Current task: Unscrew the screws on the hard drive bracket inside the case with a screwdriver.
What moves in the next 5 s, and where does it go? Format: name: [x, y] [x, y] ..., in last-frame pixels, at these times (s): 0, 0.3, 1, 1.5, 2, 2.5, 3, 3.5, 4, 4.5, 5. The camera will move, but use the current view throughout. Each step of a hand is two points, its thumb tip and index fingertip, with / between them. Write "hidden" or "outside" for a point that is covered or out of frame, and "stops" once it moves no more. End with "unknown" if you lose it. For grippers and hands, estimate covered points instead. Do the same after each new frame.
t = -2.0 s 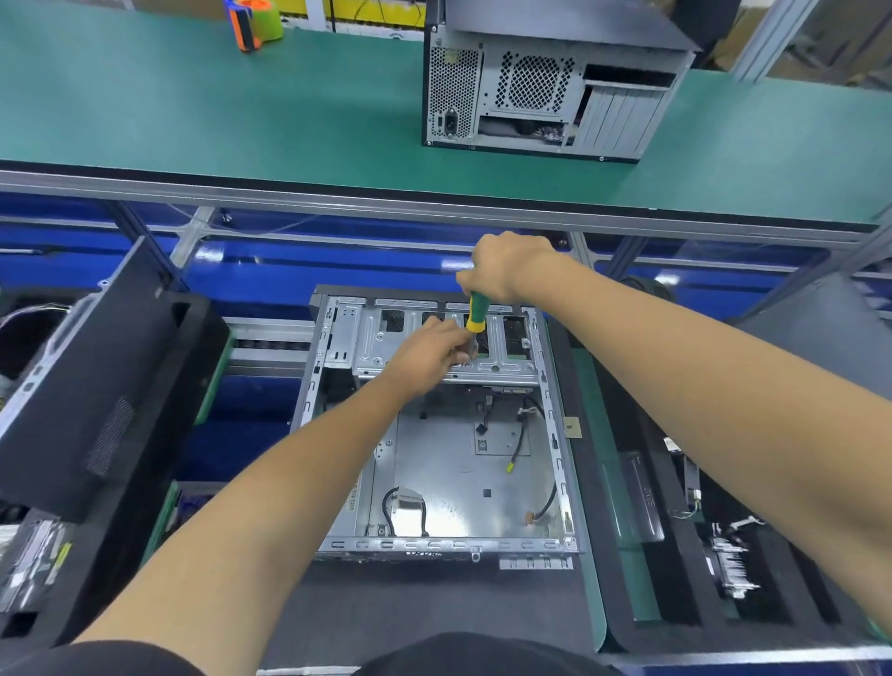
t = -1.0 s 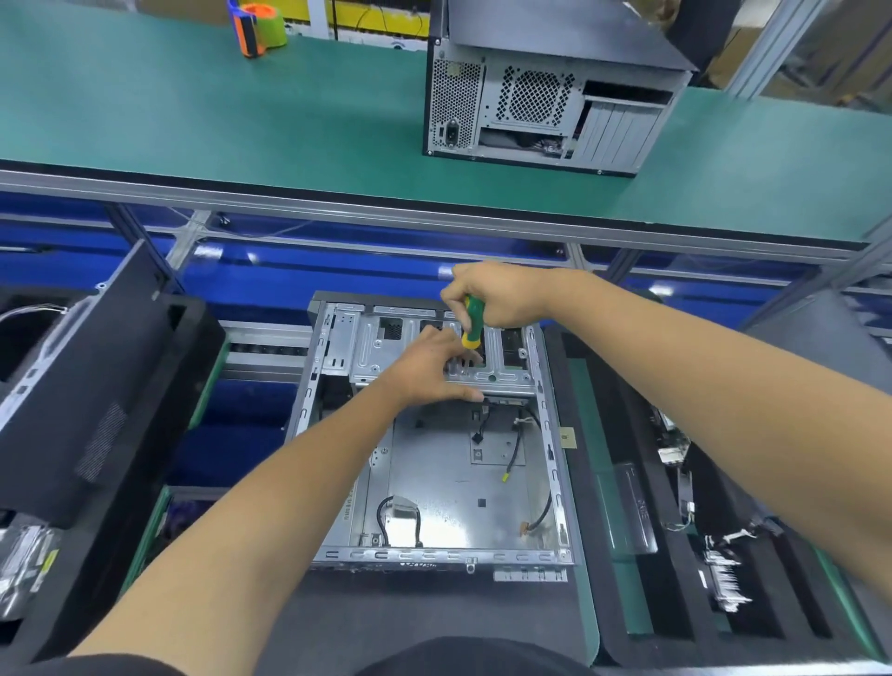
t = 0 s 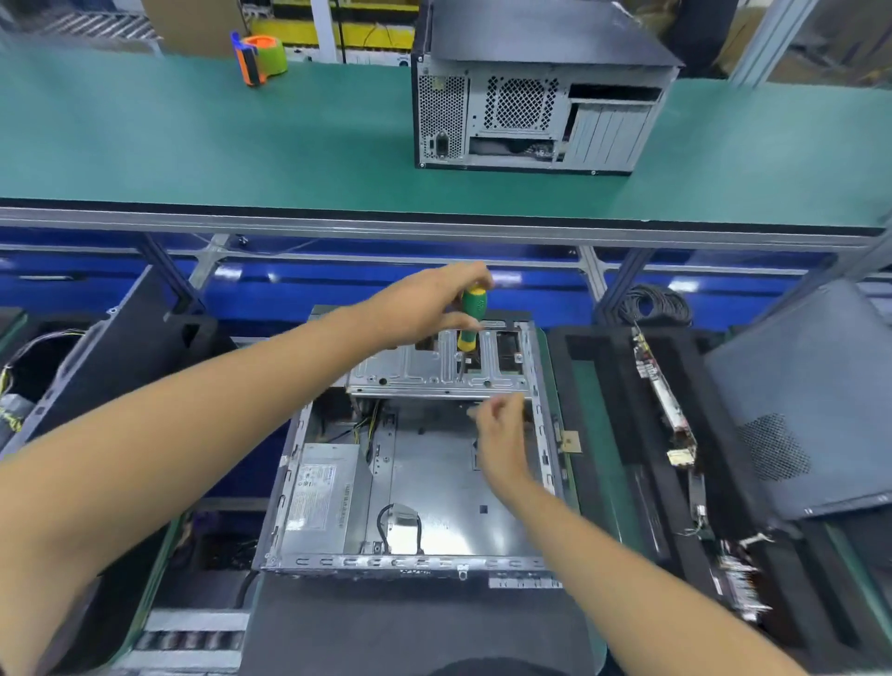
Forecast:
green and yellow screwdriver: [470, 323] [467, 333] [476, 339] [470, 338] [461, 335] [454, 337] [461, 335] stops
left hand: [476, 328]/[484, 292] [450, 307]/[482, 303] [475, 315]/[490, 299] [483, 324]/[486, 293] [470, 330]/[455, 295] [471, 325]/[434, 298] [445, 331]/[468, 310] [443, 346]/[472, 298] [458, 330]/[469, 299] [448, 347]/[468, 307] [469, 330]/[476, 307]
right hand: [482, 410]/[481, 413] [478, 406]/[473, 407] [484, 389]/[482, 397] [482, 389]/[481, 392] [482, 388]/[485, 396] [482, 388]/[490, 396] [482, 389]/[482, 394] [482, 388]/[487, 394] [483, 389]/[481, 394] stops

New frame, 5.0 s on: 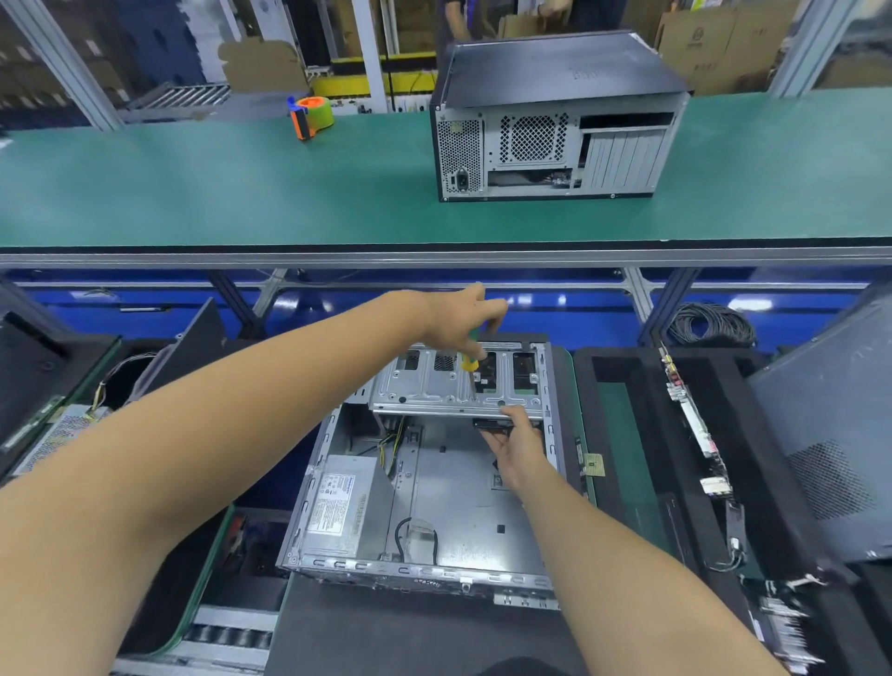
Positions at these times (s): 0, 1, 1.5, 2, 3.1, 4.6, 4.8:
left hand: [476, 351]/[483, 330] [480, 342]/[462, 319] [480, 346]/[463, 328] [464, 347]/[481, 328] [470, 351]/[479, 324] [449, 345]/[476, 329] [489, 347]/[476, 329]

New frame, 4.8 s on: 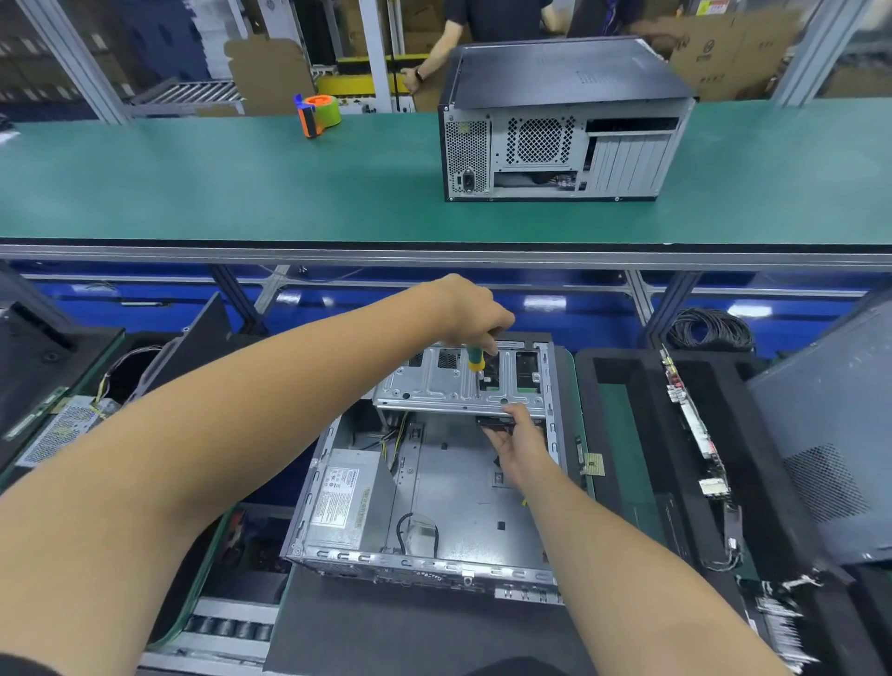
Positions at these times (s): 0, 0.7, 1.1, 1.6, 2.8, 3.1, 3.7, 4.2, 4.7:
green and yellow screwdriver: [475, 358] [479, 355] [477, 361] [480, 363] [479, 351] [481, 358] [479, 355] [459, 346] [444, 339]
left hand: [494, 344]/[481, 326] [504, 341]/[488, 321] [489, 352]/[478, 330] [495, 354]/[491, 332] [469, 339]/[487, 325] [497, 351]/[487, 323] [480, 356]/[485, 331] [463, 342]/[456, 321] [444, 335]/[430, 322]
right hand: [498, 408]/[497, 409] [498, 408]/[497, 408] [498, 407]/[498, 408] [498, 408]/[501, 409] [496, 407]/[499, 410] [500, 435]/[509, 435] [495, 427]/[506, 422] [495, 430]/[505, 425] [494, 433]/[501, 429]

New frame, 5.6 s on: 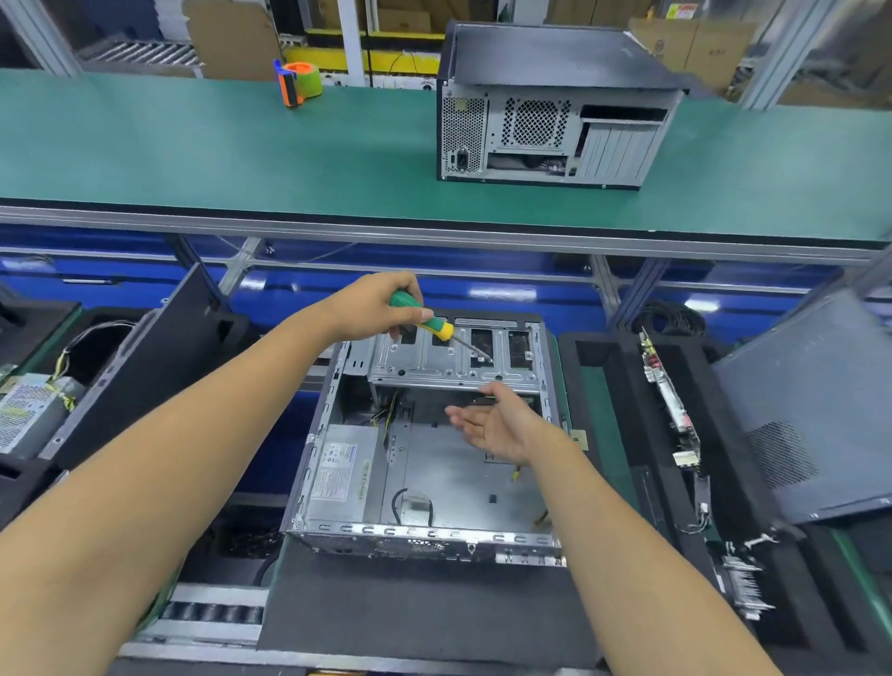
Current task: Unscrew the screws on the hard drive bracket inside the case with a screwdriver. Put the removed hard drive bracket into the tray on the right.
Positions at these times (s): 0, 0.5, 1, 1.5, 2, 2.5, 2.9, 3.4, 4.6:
green and yellow screwdriver: [432, 323] [459, 331] [455, 335] [458, 342] [554, 379] [583, 431] [550, 403] [440, 401] [426, 445]
left hand: [428, 314]/[416, 310] [453, 322]/[441, 318] [448, 326]/[437, 321] [456, 339]/[446, 328] [559, 381]/[551, 365] [598, 436]/[589, 417] [565, 403]/[555, 387] [464, 385]/[452, 381] [491, 418]/[478, 416]
right hand: [478, 392]/[460, 409] [521, 368]/[525, 370] [508, 375]/[507, 376] [533, 381]/[541, 379] [630, 437]/[646, 440] [640, 499]/[629, 499] [623, 443]/[609, 437] [530, 406]/[530, 380] [540, 400]/[525, 386]

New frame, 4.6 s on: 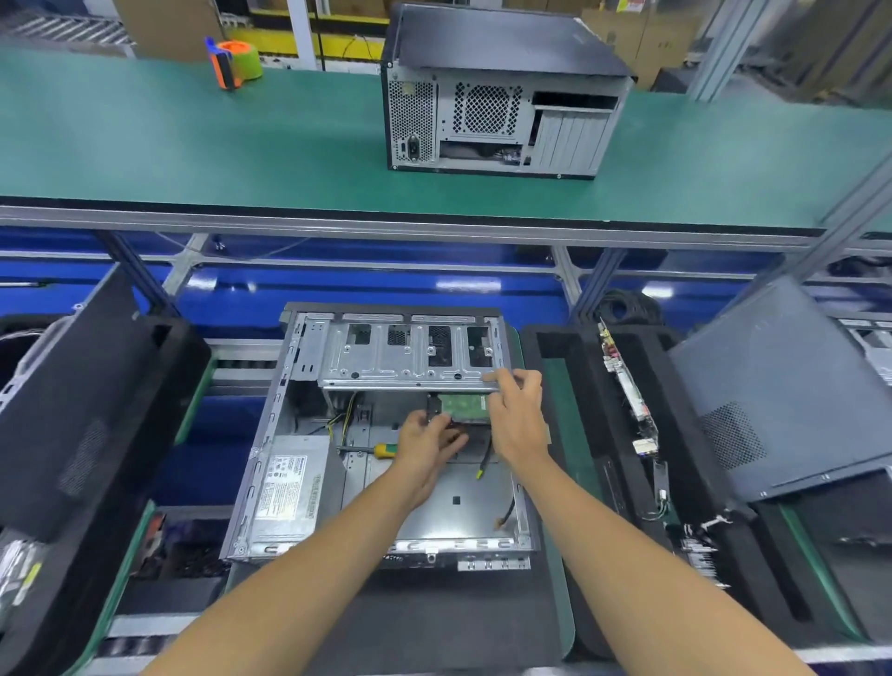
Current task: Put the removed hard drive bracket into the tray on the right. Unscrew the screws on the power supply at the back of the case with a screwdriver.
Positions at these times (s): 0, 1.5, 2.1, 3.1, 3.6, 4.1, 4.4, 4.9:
green and yellow screwdriver: [383, 450] [383, 450] [383, 450] [383, 450] [410, 450] [412, 457] [408, 454] [400, 447]
hard drive in bracket: [464, 408] [684, 433] [785, 495] [778, 552] stops
left hand: [450, 418]/[438, 415] [645, 447]/[640, 457] [608, 473]/[608, 473] [558, 442]/[563, 443] [401, 461]/[407, 441] [391, 455]/[403, 427] [396, 451]/[421, 428] [377, 409]/[367, 409]
right hand: [500, 397]/[483, 383] [714, 457]/[718, 435] [820, 516]/[822, 508] [587, 448]/[578, 431] [437, 432]/[431, 424] [430, 459]/[428, 434] [414, 456]/[429, 438] [395, 485]/[390, 471]

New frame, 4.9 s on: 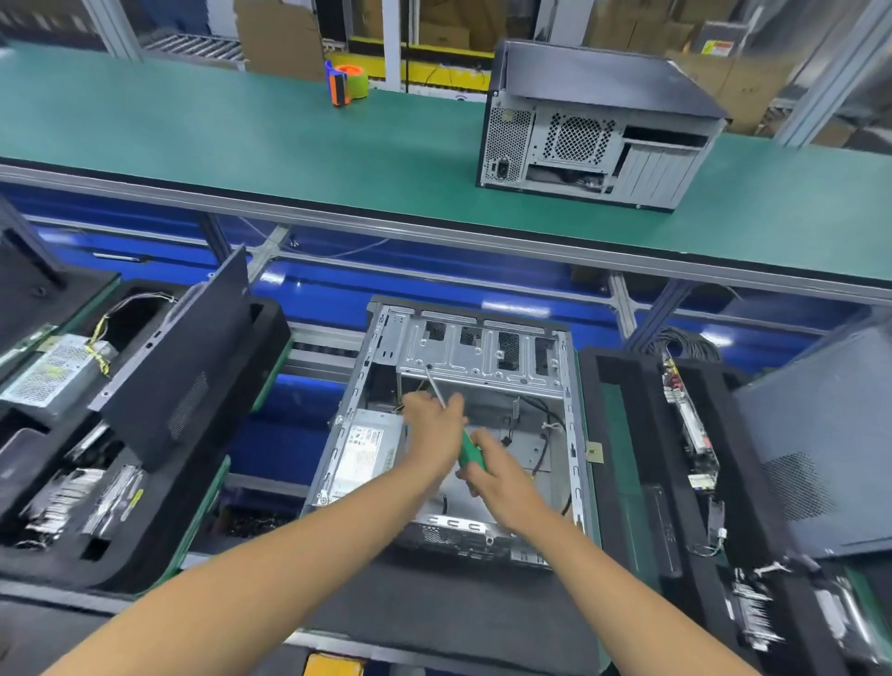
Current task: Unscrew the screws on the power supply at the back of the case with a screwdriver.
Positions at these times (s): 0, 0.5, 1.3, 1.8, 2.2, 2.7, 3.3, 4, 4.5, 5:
green and yellow screwdriver: [461, 439] [379, 460] [357, 627] [359, 622] [361, 616] [366, 626] [361, 621] [370, 623] [370, 624] [363, 620]
left hand: [452, 397]/[442, 396] [373, 391]/[374, 403] [366, 566]/[369, 528] [362, 555]/[371, 530] [366, 557]/[374, 529] [371, 557]/[377, 534] [369, 556]/[376, 546] [387, 583]/[369, 582] [376, 583]/[377, 575] [381, 584]/[356, 585]
right hand: [463, 468]/[459, 454] [415, 522]/[414, 455] [396, 522]/[380, 469] stops

